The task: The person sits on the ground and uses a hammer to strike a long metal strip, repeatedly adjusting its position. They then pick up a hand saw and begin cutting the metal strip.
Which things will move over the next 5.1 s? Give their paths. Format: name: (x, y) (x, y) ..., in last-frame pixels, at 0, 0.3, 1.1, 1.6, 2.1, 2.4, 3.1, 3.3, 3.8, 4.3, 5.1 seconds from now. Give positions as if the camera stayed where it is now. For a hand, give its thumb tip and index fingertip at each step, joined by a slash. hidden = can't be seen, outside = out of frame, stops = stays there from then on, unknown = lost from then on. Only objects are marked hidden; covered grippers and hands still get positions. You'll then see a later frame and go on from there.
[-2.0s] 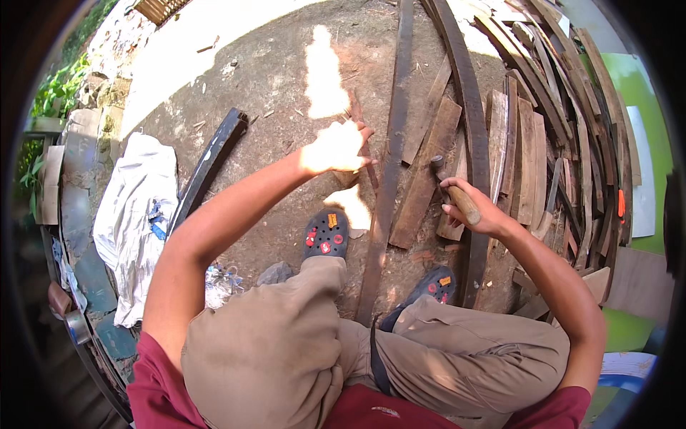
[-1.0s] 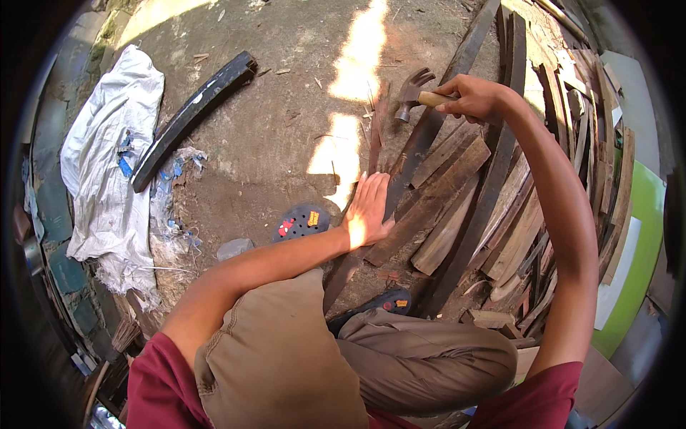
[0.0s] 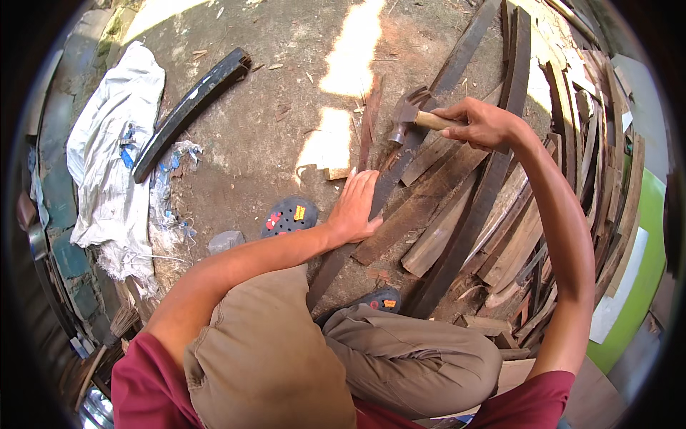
claw hammer with wooden handle: (426, 119) (436, 137) (445, 212) (435, 212) (425, 214) (409, 209) (453, 186) (430, 189) (404, 173) (401, 175) (414, 171)
small wooden block: (337, 173) (337, 173) (333, 169) (396, 119) (406, 140) (407, 139) (415, 144) (418, 136) (417, 130) (416, 133) (413, 135)
long narrow brown wooden plank: (394, 169) (389, 179) (383, 180) stops
left hand: (380, 216)/(376, 171) (378, 212)/(375, 170) (342, 179)/(338, 142) (406, 145)/(380, 104) (403, 135)/(400, 117) (405, 138)/(397, 123) (411, 142)/(405, 122) (413, 141)/(409, 120) (411, 137)/(406, 120) (411, 137)/(406, 120) (410, 120)/(410, 120)
right hand: (443, 133)/(431, 112) (455, 151)/(451, 126) (438, 223)/(449, 206) (423, 226)/(450, 202) (412, 247)/(416, 210) (403, 243)/(400, 212) (425, 183)/(436, 185) (399, 181)/(414, 177) (375, 197)/(383, 188) (366, 203)/(384, 196) (416, 170)/(408, 180)

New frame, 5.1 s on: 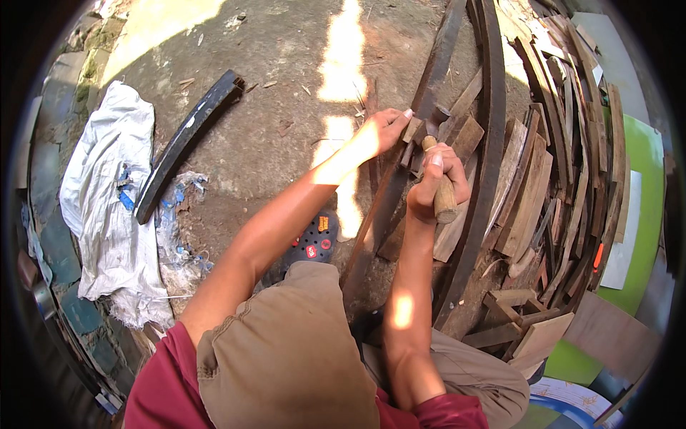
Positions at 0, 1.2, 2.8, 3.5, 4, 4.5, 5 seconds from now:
claw hammer with wooden handle: (434, 159) (468, 151) (442, 115) (451, 105) (444, 103) (425, 118) (431, 123)
small wooden block: (414, 131) (418, 115) stops
left hand: (412, 116)/(410, 117) (469, 160)/(462, 152) (418, 143)/(424, 138) (446, 146)/(435, 140) (445, 148)/(426, 145) (448, 133)/(432, 132) (450, 131)/(438, 133)
right hand: (437, 157)/(429, 169) (478, 142)/(460, 151) (430, 147)/(447, 141) (469, 121)/(455, 134) (457, 103)/(449, 124) (435, 191)/(493, 174) (454, 230)/(508, 216)

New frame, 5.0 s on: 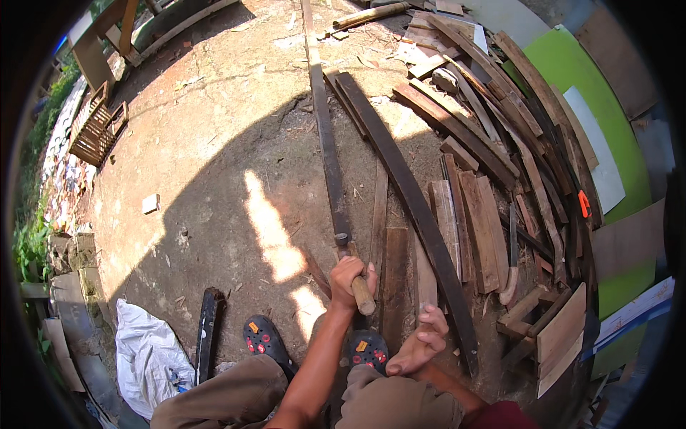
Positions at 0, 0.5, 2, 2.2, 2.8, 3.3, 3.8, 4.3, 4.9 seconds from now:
claw hammer with wooden handle: (352, 270) (350, 269) (344, 265) (340, 256) (341, 254) (343, 256) (339, 238) (335, 222) (353, 221)
left hand: (369, 264)/(360, 276) (367, 261)/(359, 274) (381, 289)/(376, 298) (401, 309)/(379, 311) (388, 290)/(378, 303) (390, 290)/(382, 308) (388, 219)/(374, 241) (333, 138)/(332, 150) (352, 270)/(354, 268)
right hand: (379, 369)/(421, 333) (351, 334)/(393, 295) (357, 291)/(359, 272) (338, 285)/(339, 274) (340, 285)/(347, 284) (344, 289)/(350, 291) (332, 262)/(334, 258) (314, 192)/(318, 200) (351, 176)/(356, 189)

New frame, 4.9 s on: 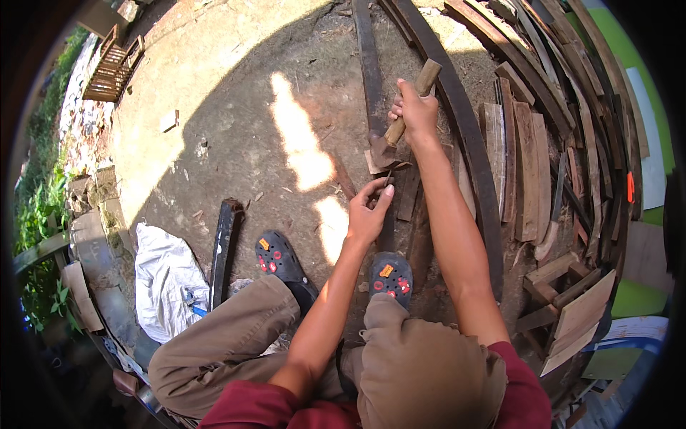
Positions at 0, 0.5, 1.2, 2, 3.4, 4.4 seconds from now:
claw hammer with wooden handle: (397, 129) (409, 145) (441, 174) (457, 185) (421, 228) (421, 228)
small wooden block: (374, 162) (374, 162) (374, 162) (340, 157) (394, 207) (397, 121)
left hand: (389, 185)/(391, 183) (365, 178)/(379, 190) (336, 182)/(352, 193) (347, 165)/(323, 153) (377, 215)/(376, 198) (335, 175)/(331, 166)
right hand: (398, 79)/(402, 93) (437, 111)/(435, 123) (453, 141)/(456, 165) (454, 163)/(455, 185) (459, 213)/(456, 197) (401, 127)/(406, 111)

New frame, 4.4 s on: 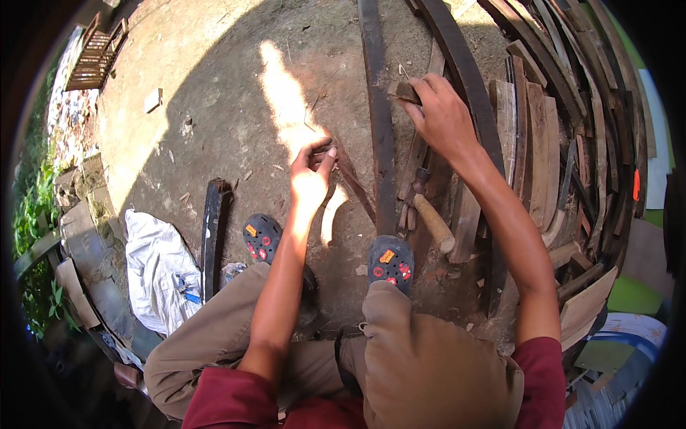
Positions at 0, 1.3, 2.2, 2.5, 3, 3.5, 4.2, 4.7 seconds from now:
claw hammer with wooden handle: (427, 211) (427, 211) (424, 226) (425, 226) (427, 230) (451, 265) (430, 303) (428, 292)
small wooden block: (409, 93) (361, 118) (193, 121) stops
long narrow brown wooden plank: (382, 134) (382, 134) (382, 134) (382, 134) (387, 108) (381, 119) (372, 135) (378, 226)
left hand: (333, 151)/(329, 140) (359, 139)/(340, 118) (314, 129)/(321, 129) (330, 63)/(318, 66) (373, 119)/(395, 114) (377, 114)/(393, 111) (352, 93)/(380, 93) (351, 85)/(382, 84)
right hand: (409, 100)/(416, 83) (434, 162)/(434, 154) (414, 210)/(427, 192) (418, 210)/(431, 196) (422, 214)/(430, 208) (450, 255)/(461, 238) (419, 310)/(444, 310) (368, 280)/(391, 287)

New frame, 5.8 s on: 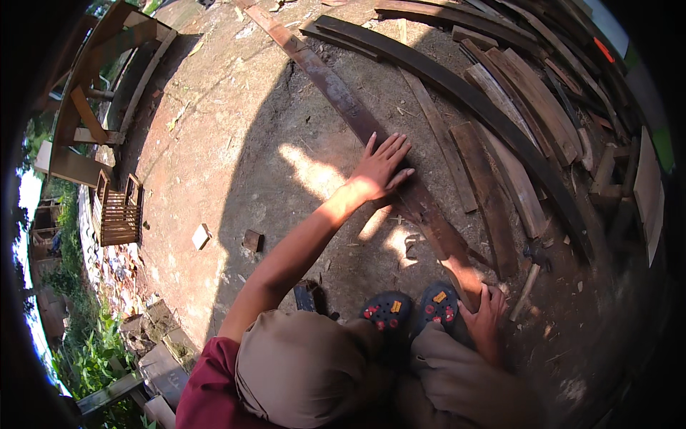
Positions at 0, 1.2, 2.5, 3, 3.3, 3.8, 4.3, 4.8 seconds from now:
long narrow brown wooden plank: (409, 193) (457, 272) (457, 272) (457, 272) (457, 272) hidden hidden hidden
long thick dark wooden plank: (488, 113) (499, 176) (454, 292) (451, 281) (450, 279) (461, 271) (457, 262) (457, 263)
left hand: (411, 173)/(408, 142) (343, 152)/(345, 143) (388, 193)/(412, 167) (379, 186)/(410, 164) (380, 185)/(411, 164) (392, 188)/(418, 165) (392, 190)/(421, 168) (395, 193)/(422, 169)
right hand: (464, 305)/(484, 283) (492, 186)/(518, 175) (513, 383)/(518, 390) (513, 385)/(501, 383) (515, 385)/(504, 382) (528, 374)/(515, 374) (531, 373)/(512, 376) (533, 376)/(517, 372)

